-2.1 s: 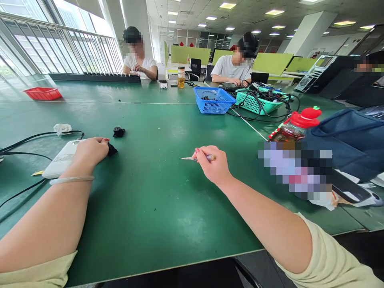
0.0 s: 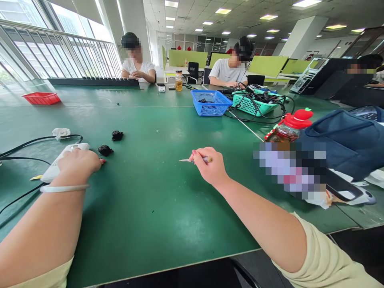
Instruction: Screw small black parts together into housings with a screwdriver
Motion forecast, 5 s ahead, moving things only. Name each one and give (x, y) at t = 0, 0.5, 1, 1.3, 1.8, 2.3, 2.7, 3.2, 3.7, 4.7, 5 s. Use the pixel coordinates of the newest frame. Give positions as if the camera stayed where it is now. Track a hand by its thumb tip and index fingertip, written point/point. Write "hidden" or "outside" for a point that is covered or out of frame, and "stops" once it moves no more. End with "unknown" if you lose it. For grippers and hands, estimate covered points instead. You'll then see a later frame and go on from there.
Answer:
small clear-handled screwdriver: (196, 160) (195, 160) (195, 159) (195, 159) (194, 159) (199, 164) (193, 171) (186, 181) (194, 171) (187, 176) (200, 158)
black rectangular housing frame: hidden hidden (106, 152) (105, 145) (106, 149) (167, 162) (175, 168) stops
black plastic insert block: (106, 150) (106, 150) (106, 150) (104, 149) (103, 149) (165, 162) (172, 166) stops
right hand: (192, 150)/(193, 167) (192, 150)/(192, 167) (193, 151)/(193, 167) (192, 151)/(193, 168) (192, 151)/(193, 168) (198, 153)/(195, 170) (189, 164)/(189, 175) (178, 181)/(182, 185) (190, 165)/(192, 180) (176, 179)/(182, 181) (201, 143)/(198, 161)

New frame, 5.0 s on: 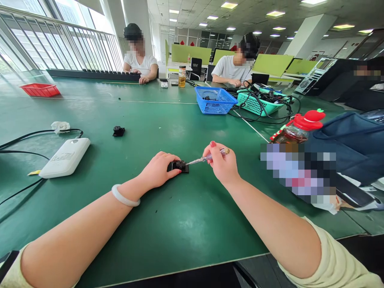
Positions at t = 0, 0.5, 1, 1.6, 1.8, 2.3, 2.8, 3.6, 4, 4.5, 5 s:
small clear-handled screwdriver: (208, 158) (206, 155) (207, 153) (203, 154) (203, 154) (202, 165) (189, 185) (207, 157) (197, 164) (197, 162) (195, 165)
right hand: (211, 142)/(205, 161) (211, 137)/(205, 157) (213, 135)/(206, 154) (209, 141)/(206, 152) (210, 143)/(208, 151) (201, 153)/(199, 170) (184, 186)/(192, 191) (207, 144)/(208, 159) (189, 158)/(197, 165) (193, 156)/(199, 164) (185, 165)/(192, 169)

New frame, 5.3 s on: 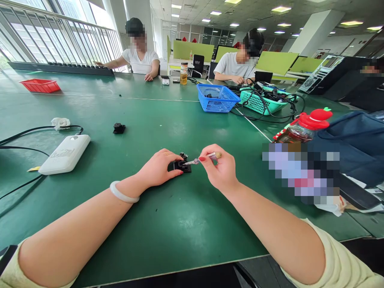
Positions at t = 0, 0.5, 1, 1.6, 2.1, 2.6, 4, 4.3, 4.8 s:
small clear-handled screwdriver: (202, 158) (211, 151) (204, 152) (209, 155) (212, 152) (212, 154) (207, 157) stops
black rectangular housing frame: (181, 166) (181, 157) (168, 161) hidden hidden hidden (92, 160) stops
black plastic insert block: (181, 166) (181, 166) (181, 166) (187, 167) (184, 170) hidden (99, 147) stops
left hand: (183, 172)/(183, 162) (179, 162)/(181, 151) (171, 159)/(170, 158) (188, 171)/(193, 163) (191, 173)/(189, 169) unknown
right hand: (197, 155)/(200, 162) (215, 145)/(211, 152) (203, 145)/(205, 155) (210, 144)/(209, 157) (217, 140)/(215, 153) (216, 141)/(212, 152) (207, 146)/(208, 158) stops

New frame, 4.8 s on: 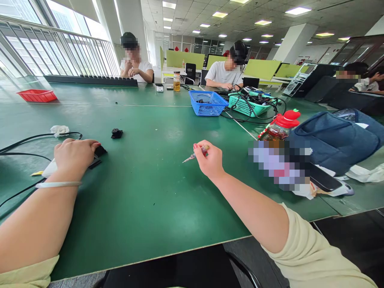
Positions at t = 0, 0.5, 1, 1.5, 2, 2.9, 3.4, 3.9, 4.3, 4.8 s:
black rectangular housing frame: (94, 162) (94, 162) (94, 162) (94, 162) (94, 162) (94, 162) (94, 162) (94, 150) (93, 140) (99, 146)

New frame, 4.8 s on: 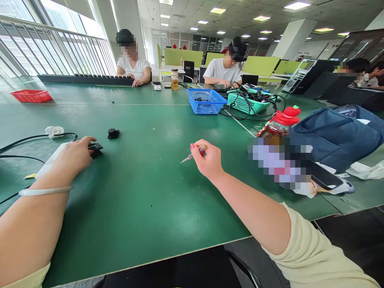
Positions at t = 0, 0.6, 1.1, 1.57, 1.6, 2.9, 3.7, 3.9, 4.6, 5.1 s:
small clear-handled screwdriver: (193, 155) (193, 155) (195, 146) (188, 164) (188, 164) (186, 166) (180, 178) (186, 167) stops
black rectangular housing frame: (95, 146) (100, 150) (171, 165) stops
black plastic insert block: (95, 152) (98, 151) (170, 165) stops
left hand: (94, 150)/(95, 141) (101, 151)/(97, 143) (169, 168)/(173, 164) (171, 169)/(169, 163) stops
right hand: (192, 145)/(195, 155) (192, 145)/(193, 154) (189, 144)/(188, 150) (188, 155)/(186, 165) (187, 155)/(186, 165) (183, 160)/(188, 174) (171, 180)/(179, 184) (180, 163)/(182, 174) (182, 166)/(186, 178) (182, 165)/(187, 178)

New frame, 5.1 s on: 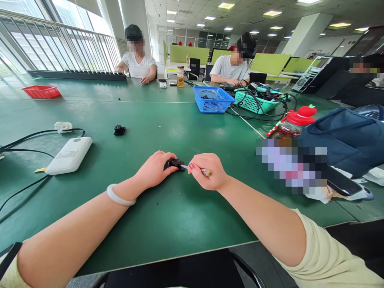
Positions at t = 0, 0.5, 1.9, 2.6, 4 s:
small clear-handled screwdriver: (196, 169) (188, 183) (197, 162) (197, 164) (206, 148)
left hand: (178, 167)/(177, 163) (175, 166)/(176, 162) (179, 171)/(180, 154) (179, 170)/(180, 155) (174, 163)/(177, 153)
right hand: (190, 164)/(195, 177) (181, 185)/(189, 189) (196, 152)/(194, 168) (193, 151)/(195, 171) (210, 136)/(202, 151)

